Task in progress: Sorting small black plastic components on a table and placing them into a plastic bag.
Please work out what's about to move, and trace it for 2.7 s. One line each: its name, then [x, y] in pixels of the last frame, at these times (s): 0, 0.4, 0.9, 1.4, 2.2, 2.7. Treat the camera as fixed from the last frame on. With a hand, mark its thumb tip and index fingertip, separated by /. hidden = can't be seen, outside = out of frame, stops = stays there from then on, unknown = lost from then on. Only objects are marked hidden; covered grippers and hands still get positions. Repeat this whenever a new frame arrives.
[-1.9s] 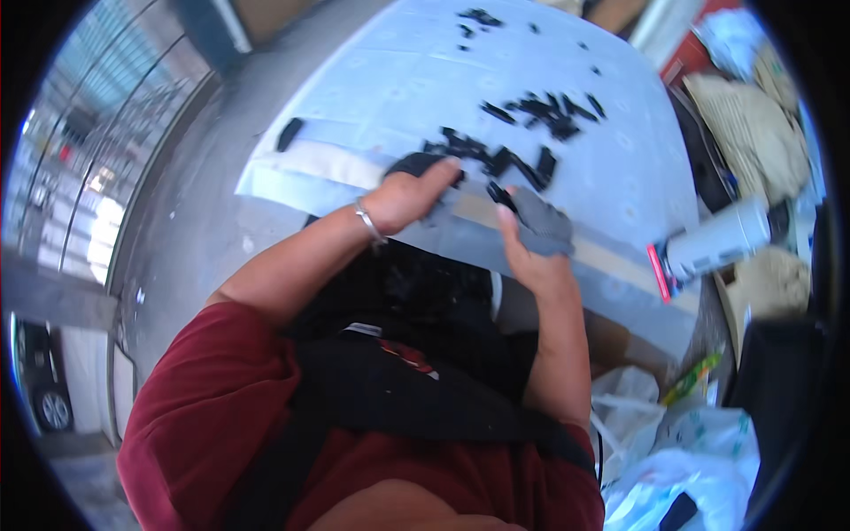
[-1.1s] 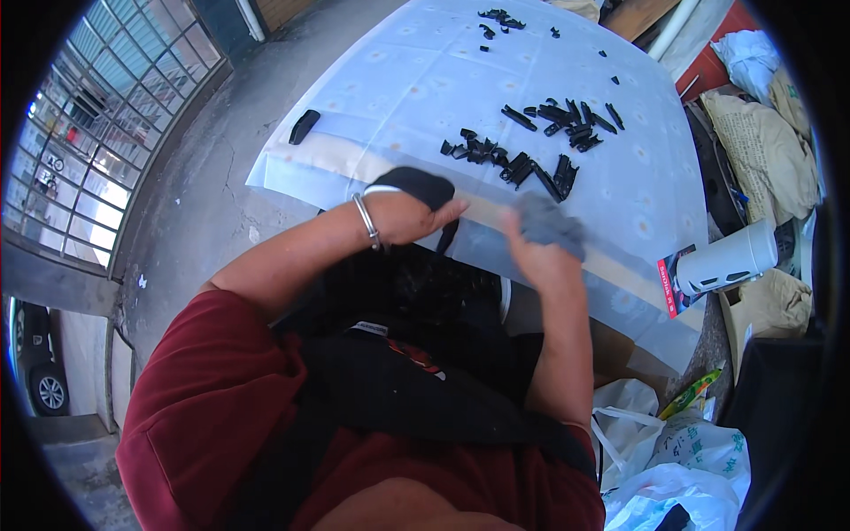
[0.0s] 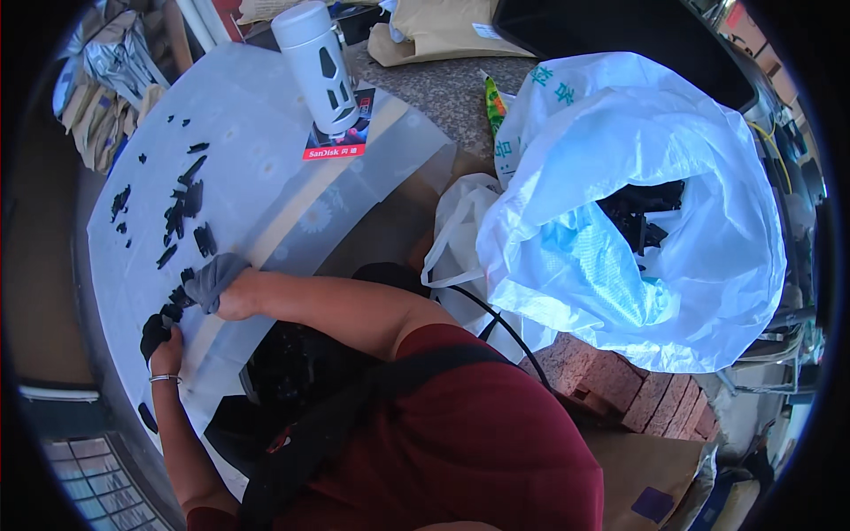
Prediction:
long black plastic clip: hidden hidden hidden [194, 351] [203, 329] hidden
left hand: [170, 326]/[165, 318] [146, 325]/[150, 331] [185, 336]/[190, 326] [191, 352]/[196, 337] [182, 335]/[201, 340] [195, 335]/[186, 331]
right hand: [204, 299]/[206, 290] [190, 304]/[194, 288] [202, 347]/[198, 325] [204, 356]/[194, 338] [210, 333]/[202, 320] [208, 315]/[208, 297]

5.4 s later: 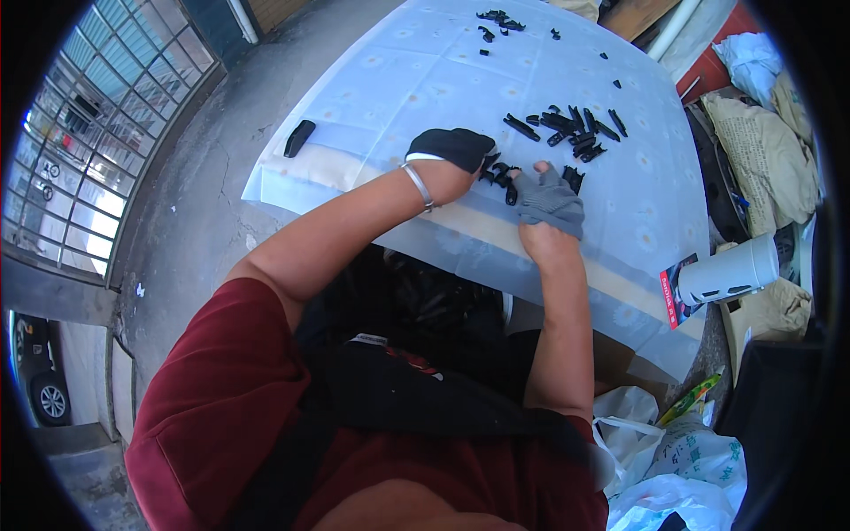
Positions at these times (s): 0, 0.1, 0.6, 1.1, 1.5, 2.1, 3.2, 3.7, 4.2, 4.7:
long black plastic clip: [511, 192] [507, 196] [518, 204] [488, 217] [500, 222] hidden hidden hidden hidden hidden
long black plastic clip: [578, 181] [578, 181] [578, 181] [578, 181] [578, 181] [578, 181] [488, 232] [503, 218] [482, 225] hidden
left hand: [478, 162]/[476, 158] [480, 161]/[483, 153] [467, 183]/[467, 154] [478, 197]/[480, 218] [480, 190]/[467, 212] [475, 217]/[463, 224] [483, 223]/[493, 201] [472, 190]/[468, 211] [474, 213]/[469, 217] [498, 181]/[504, 175]
right hand: [527, 193]/[520, 178] [528, 192]/[522, 175] [515, 214]/[525, 196] [475, 227]/[493, 208] [501, 233]/[508, 213] [474, 238]/[485, 223] [483, 241]/[490, 214] [506, 230]/[511, 209] [479, 236]/[487, 218] [570, 190]/[565, 164]

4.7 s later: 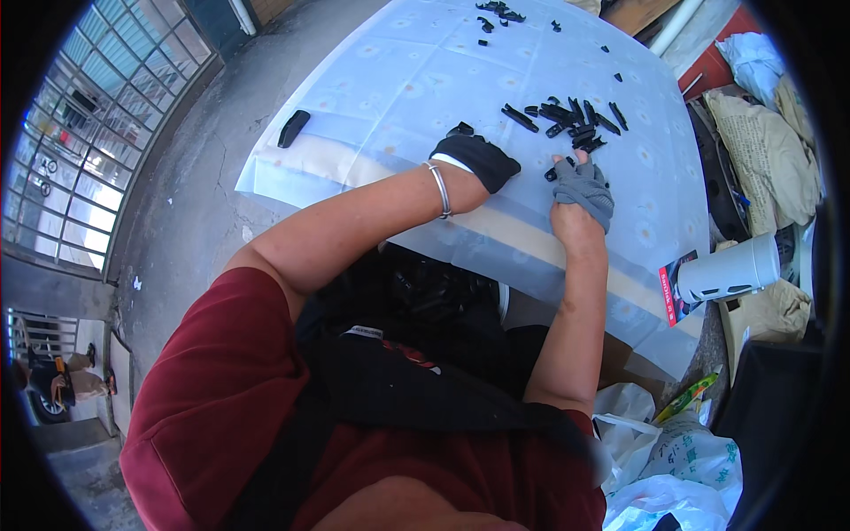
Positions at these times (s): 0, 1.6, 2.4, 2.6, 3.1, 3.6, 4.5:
long black plastic clip: [556, 170] [487, 214] [453, 218] [457, 217] hidden hidden hidden
long black plastic clip: hidden hidden hidden hidden hidden [513, 175] [473, 196]
small black plastic cap: [461, 130] [461, 130] [461, 130] [461, 130] [461, 130] [455, 146] [443, 178]
left hand: [497, 173]/[503, 167] [488, 185]/[478, 221] [449, 181]/[452, 201] [460, 189]/[458, 205] [452, 153]/[447, 137] [451, 155]/[453, 150] [445, 193]/[458, 156]
right hand: [571, 184]/[566, 158] [490, 206]/[497, 195] [472, 225]/[482, 206] [462, 222]/[475, 211] [583, 136]/[599, 130] [566, 163]/[572, 146] [476, 210]/[478, 187]

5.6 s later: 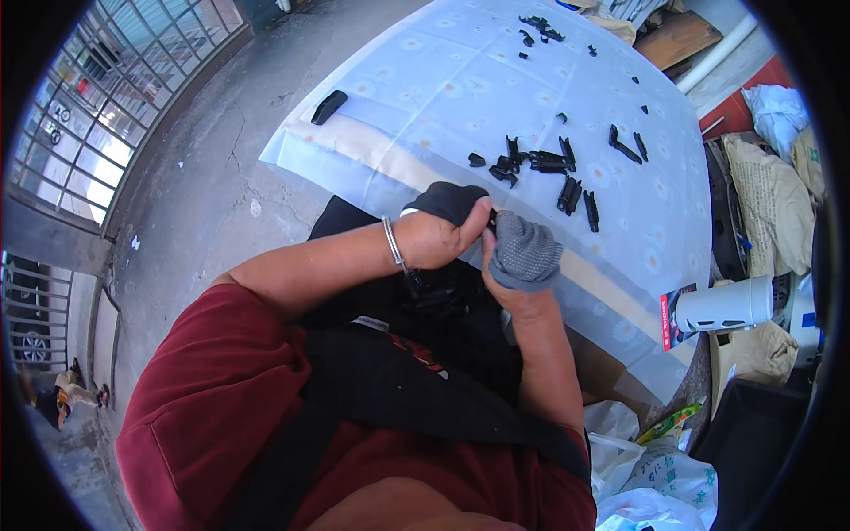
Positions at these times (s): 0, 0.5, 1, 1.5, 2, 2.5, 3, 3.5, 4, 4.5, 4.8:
long black plastic clip: [591, 210] [591, 207] [583, 210] [576, 214] [506, 223] [505, 224] [504, 230] hidden hidden hidden hidden
long black plastic clip: [574, 198] [574, 198] [574, 198] [574, 198] [574, 198] [574, 198] [574, 198] [574, 198] [569, 209] [517, 198] [512, 203]
small black plastic cap: [477, 159] [481, 161] [476, 170] [486, 197] [487, 203] [489, 210] [491, 218] hidden hidden hidden hidden
left hand: [485, 202]/[474, 215] [479, 160]/[481, 152] [472, 167]/[469, 153] [485, 195]/[481, 206] [501, 201]/[506, 221] [495, 200]/[488, 212] [491, 197]/[493, 215] [477, 219]/[456, 211] [487, 180]/[492, 166] [479, 204]/[495, 163] [502, 216]/[523, 191]
right hand: [484, 230]/[498, 221] [601, 226]/[600, 206] [577, 222]/[582, 210] [571, 229]/[582, 214] [501, 234]/[513, 213] [501, 233]/[515, 229] [502, 241]/[516, 232] [533, 227]/[541, 212] [574, 223]/[572, 202] [525, 212]/[534, 196] [504, 213]/[507, 196]

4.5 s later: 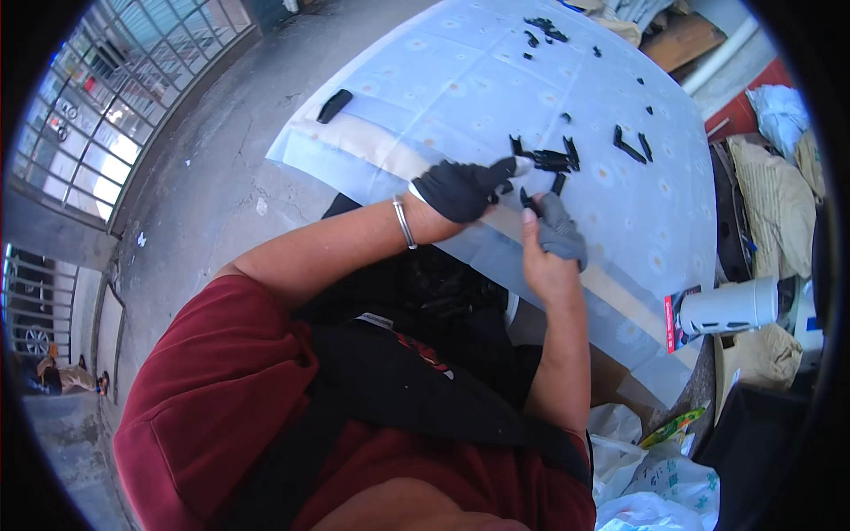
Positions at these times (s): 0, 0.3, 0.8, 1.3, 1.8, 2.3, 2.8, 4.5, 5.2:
long black plastic clip: [529, 202] [524, 207] [514, 215] [517, 221] [509, 227] [515, 219] [459, 253] hidden hidden
long black plastic clip: [558, 185] [558, 185] [558, 185] [558, 185] [558, 185] [558, 185] [558, 185] [523, 219] [487, 236]
left hand: [491, 208]/[508, 167] [512, 221]/[534, 196] [520, 188]/[500, 211] [509, 193]/[492, 211] [510, 202]/[495, 214] [472, 128]/[482, 168] [503, 161]/[492, 174] [500, 186]/[489, 210] [487, 216]/[473, 220]
right hand: [535, 217]/[545, 202] [515, 217]/[518, 200] [507, 217]/[514, 203] [518, 234]/[528, 217] [501, 231]/[513, 215] [515, 230]/[525, 221] [472, 251]/[482, 231] [525, 230]/[535, 211] [490, 237]/[503, 227]

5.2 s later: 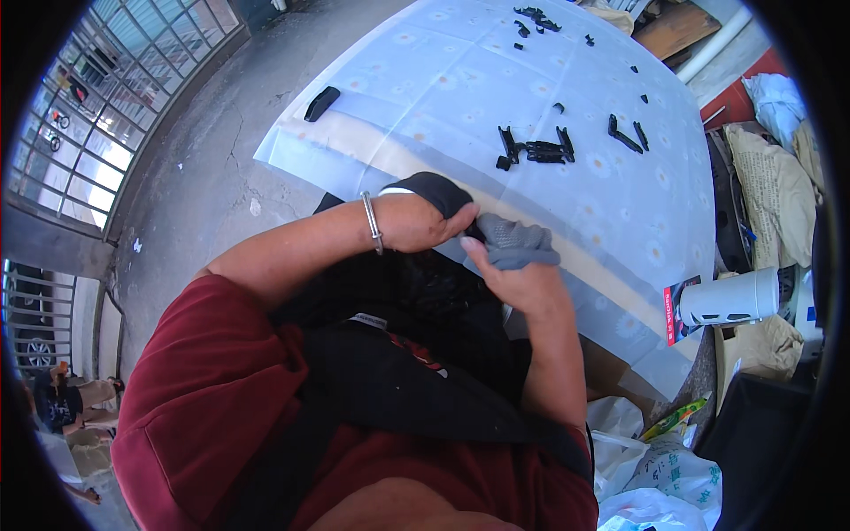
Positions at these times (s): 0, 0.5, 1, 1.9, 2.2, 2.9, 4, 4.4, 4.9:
long black plastic clip: [545, 157] [539, 164] [507, 186] [522, 202] [530, 200] [496, 220] hidden hidden hidden
long black plastic clip: [509, 143] [509, 143] [509, 143] [509, 143] [509, 143] [509, 143] [563, 144] [580, 144] [555, 182]
left hand: [475, 209]/[462, 214] [501, 161]/[509, 160] [503, 194]/[492, 200] [507, 178]/[513, 202] [507, 172]/[501, 201] [495, 197]/[487, 218] [463, 210]/[454, 202] [511, 154]/[521, 137] [513, 151]/[509, 143]
right hand: [480, 230]/[493, 220] [549, 180]/[557, 167] [499, 202]/[520, 197] [510, 208]/[525, 188] [524, 213]/[533, 194] [484, 226]/[501, 215] [527, 138]/[511, 123] [584, 163]/[596, 156] [568, 197]/[577, 183]

